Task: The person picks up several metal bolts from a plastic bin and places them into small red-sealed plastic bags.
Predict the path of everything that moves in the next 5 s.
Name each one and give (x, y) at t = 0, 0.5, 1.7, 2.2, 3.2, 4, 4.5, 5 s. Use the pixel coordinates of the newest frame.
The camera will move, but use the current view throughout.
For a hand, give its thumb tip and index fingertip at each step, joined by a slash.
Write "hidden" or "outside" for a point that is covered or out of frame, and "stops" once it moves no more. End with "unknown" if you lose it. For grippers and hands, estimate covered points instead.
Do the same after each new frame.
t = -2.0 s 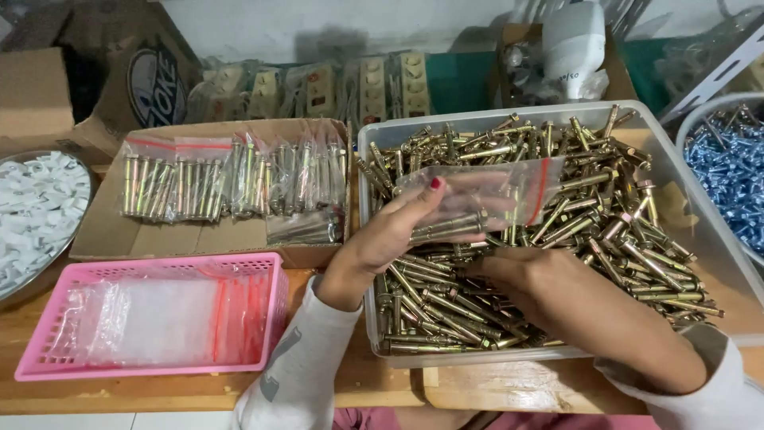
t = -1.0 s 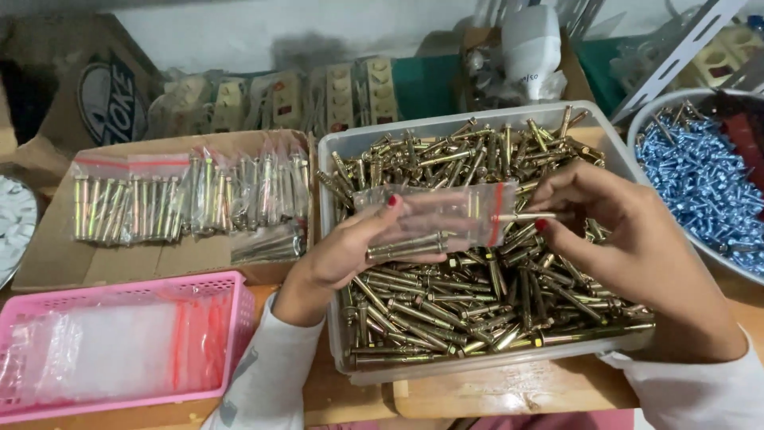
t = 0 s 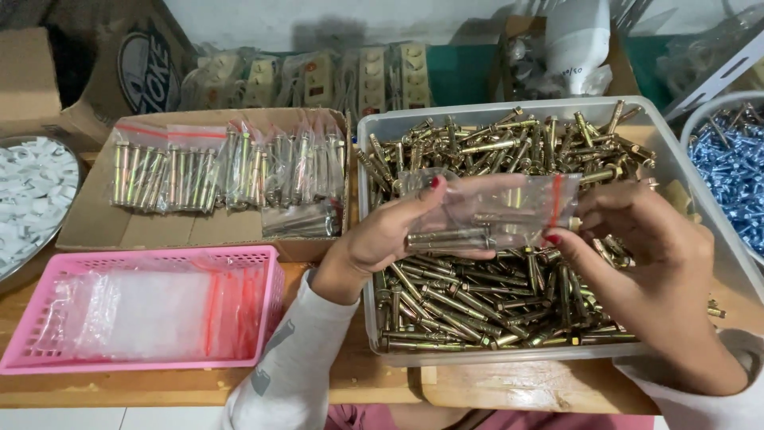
clear zip bag with red seal: (492, 211) (481, 209) (500, 219) (486, 227) (463, 159) (438, 148) (441, 152) (455, 170)
brass-colored anchor bolt: (525, 220) (504, 218) hidden hidden hidden hidden hidden hidden
brass-colored anchor bolt: hidden hidden hidden hidden hidden hidden (496, 243) (554, 190)
left hand: (448, 176)/(512, 175) (461, 202)/(512, 195) (456, 195)/(503, 203) (456, 187)/(500, 184) (446, 202)/(467, 142) (400, 147)/(446, 127) (395, 147)/(448, 129) (425, 166)/(480, 156)
right hand: (557, 242)/(580, 209) (557, 244)/(559, 204) (566, 253)/(550, 218) (519, 292)/(476, 236) (585, 208)/(583, 179) (492, 261)/(472, 244) (514, 296)/(497, 277) (578, 214)/(574, 200)

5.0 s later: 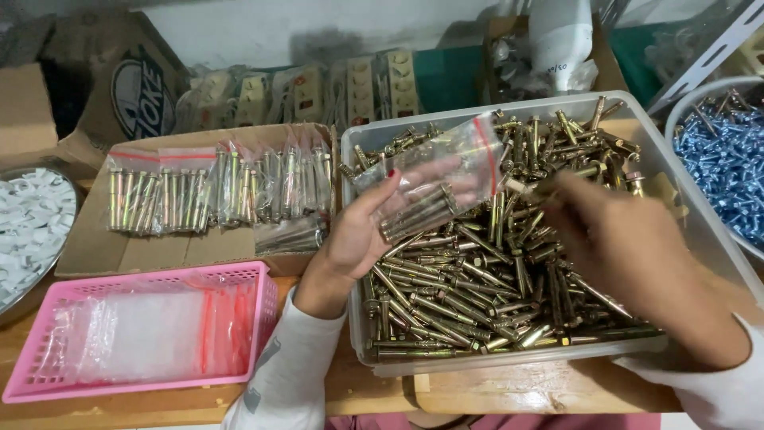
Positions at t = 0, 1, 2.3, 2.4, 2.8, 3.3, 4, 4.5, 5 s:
clear zip bag with red seal: (430, 177) (465, 225) (466, 221) (473, 218) (412, 148) (403, 147) (444, 199) (456, 214) (448, 218)
brass-colored anchor bolt: (531, 191) (521, 208) (454, 222) (448, 227) hidden hidden hidden hidden hidden
brass-colored anchor bolt: hidden hidden hidden hidden hidden hidden (583, 178) (510, 200) (441, 213)
left hand: (399, 175)/(453, 162) (425, 204)/(472, 200) (427, 192)/(486, 191) (422, 188)/(488, 195) (355, 144)/(413, 127) (345, 146)/(407, 124) (389, 172)/(469, 184) (398, 182)/(459, 200) (403, 186)/(467, 196)
right hand: (556, 213)/(551, 200) (541, 231)/(577, 198) (546, 241)/(517, 211) (556, 236)/(527, 202) (516, 253)/(491, 239) (494, 304)/(455, 273) (626, 185)/(646, 153) (555, 225)/(557, 188) (532, 241)/(516, 191)

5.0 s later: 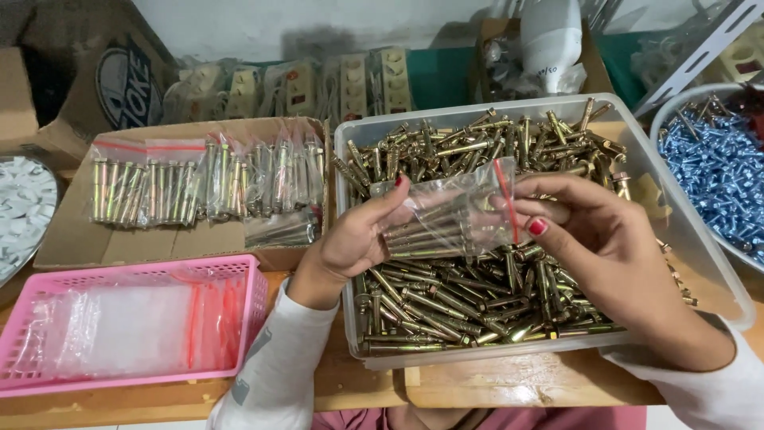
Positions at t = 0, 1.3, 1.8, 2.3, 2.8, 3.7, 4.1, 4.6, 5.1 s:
clear zip bag with red seal: (446, 213) (485, 233) (478, 244) (458, 212) (388, 155) (402, 157) (406, 161) (459, 211) (462, 209)
brass-colored anchor bolt: hidden hidden hidden hidden hidden hidden hidden (544, 149) (505, 130)
left hand: (403, 181)/(465, 192) (438, 268)/(481, 213) (454, 297)/(470, 271) (462, 243)/(468, 236) (401, 167)/(421, 161) (381, 191)/(430, 151) (385, 192)/(432, 154) (418, 221)/(461, 203) (421, 220)/(466, 200)
right hand: (528, 236)/(513, 187) (539, 228)/(542, 218) (522, 226)/(518, 211) (509, 212)/(498, 188) (487, 250)/(483, 242) (478, 295)/(456, 275) (489, 287)/(472, 266) (555, 145)/(591, 93) (520, 122)/(544, 84)

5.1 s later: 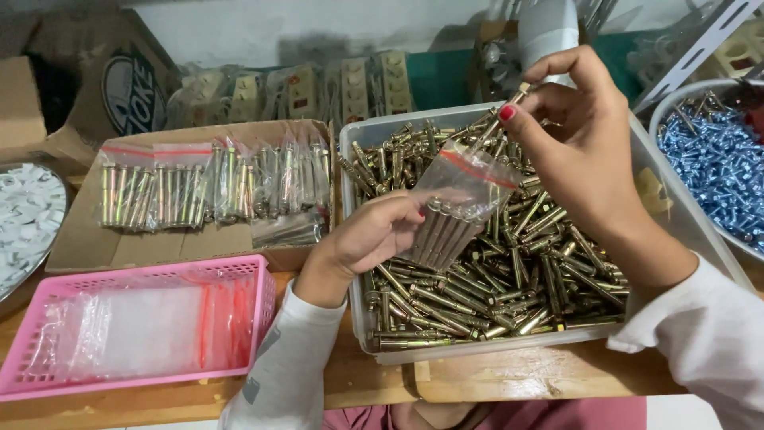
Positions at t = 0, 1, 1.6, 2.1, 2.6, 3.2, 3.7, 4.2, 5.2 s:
clear zip bag with red seal: (456, 205) (446, 207) (448, 207) (447, 219) (442, 211) (446, 210) (435, 215) (437, 212) (447, 206)
brass-colored anchor bolt: (494, 125) (453, 169) (446, 175) hidden hidden hidden hidden hidden hidden
left hand: (416, 218)/(460, 197) (415, 216)/(428, 213) (419, 210)/(456, 196) (426, 209)/(441, 210) (432, 214)/(446, 204) (431, 227)/(436, 224) (433, 231)/(445, 203) (448, 210)/(457, 185) (412, 195)/(415, 181)
right hand: (508, 117)/(530, 79) (472, 159)/(484, 134) (469, 153)/(483, 139) (458, 192)/(451, 167) (459, 191)/(449, 173) (457, 190)/(449, 177) (452, 200)/(443, 191) (484, 183)/(473, 178) (497, 176)/(492, 178)

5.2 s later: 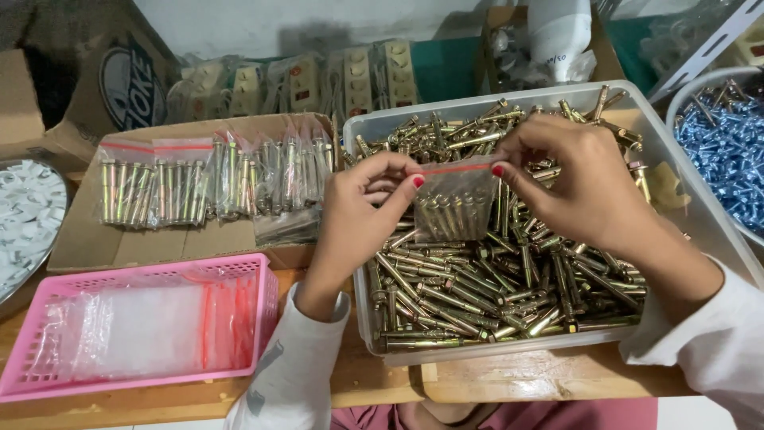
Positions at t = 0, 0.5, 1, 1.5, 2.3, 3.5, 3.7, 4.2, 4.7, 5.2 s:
clear zip bag with red seal: (455, 198) (452, 203) (452, 208) (448, 215) (446, 220) (441, 216) (433, 221) (425, 172) (287, 215) (307, 217)
left hand: (418, 187)/(422, 172) (416, 186)/(421, 173) (419, 194)/(421, 183) (435, 203)/(440, 188) (438, 208)/(443, 188) (425, 194)/(423, 194) (429, 198)/(427, 196) (396, 197)/(390, 178) (277, 213)/(270, 199) (296, 226)/(276, 222)
right hand: (506, 167)/(501, 169) (500, 178)/(495, 174) (480, 185)/(477, 180) (465, 200)/(462, 188) (458, 203)/(455, 193) (443, 234)/(435, 178) (451, 225)/(442, 212) (408, 192)/(410, 172) (293, 215)/(289, 188) (321, 213)/(333, 210)

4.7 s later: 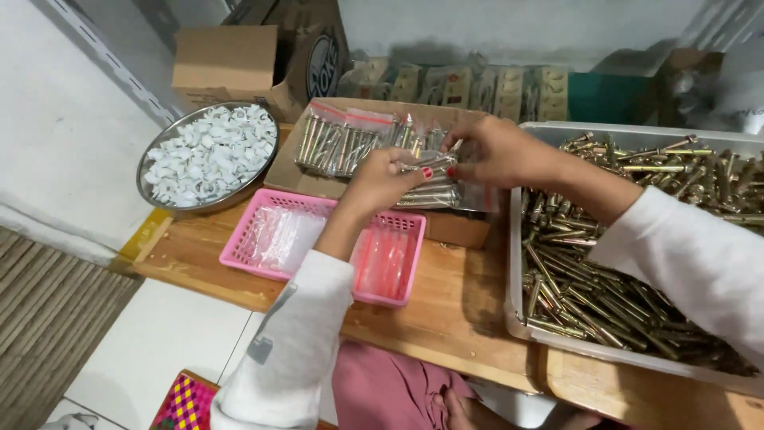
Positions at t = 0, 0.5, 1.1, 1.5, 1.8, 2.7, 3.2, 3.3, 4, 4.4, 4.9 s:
left hand: (430, 178)/(422, 166) (426, 200)/(405, 193) (420, 195)/(401, 198) (425, 193)/(408, 193) (417, 200)/(409, 200) (406, 196)/(417, 185) (407, 199)/(399, 196) (417, 198)/(403, 195) (402, 196)/(392, 198) (419, 202)/(395, 195) (411, 199)/(400, 195)
right hand: (452, 180)/(451, 157) (458, 190)/(466, 191) (472, 188)/(477, 184) (483, 200)/(478, 200) (484, 198)/(471, 192) (466, 195)/(469, 181) (476, 197)/(466, 196) (475, 199)/(470, 195) (479, 203)/(475, 198) (461, 190)/(448, 189) (454, 195)/(441, 196)

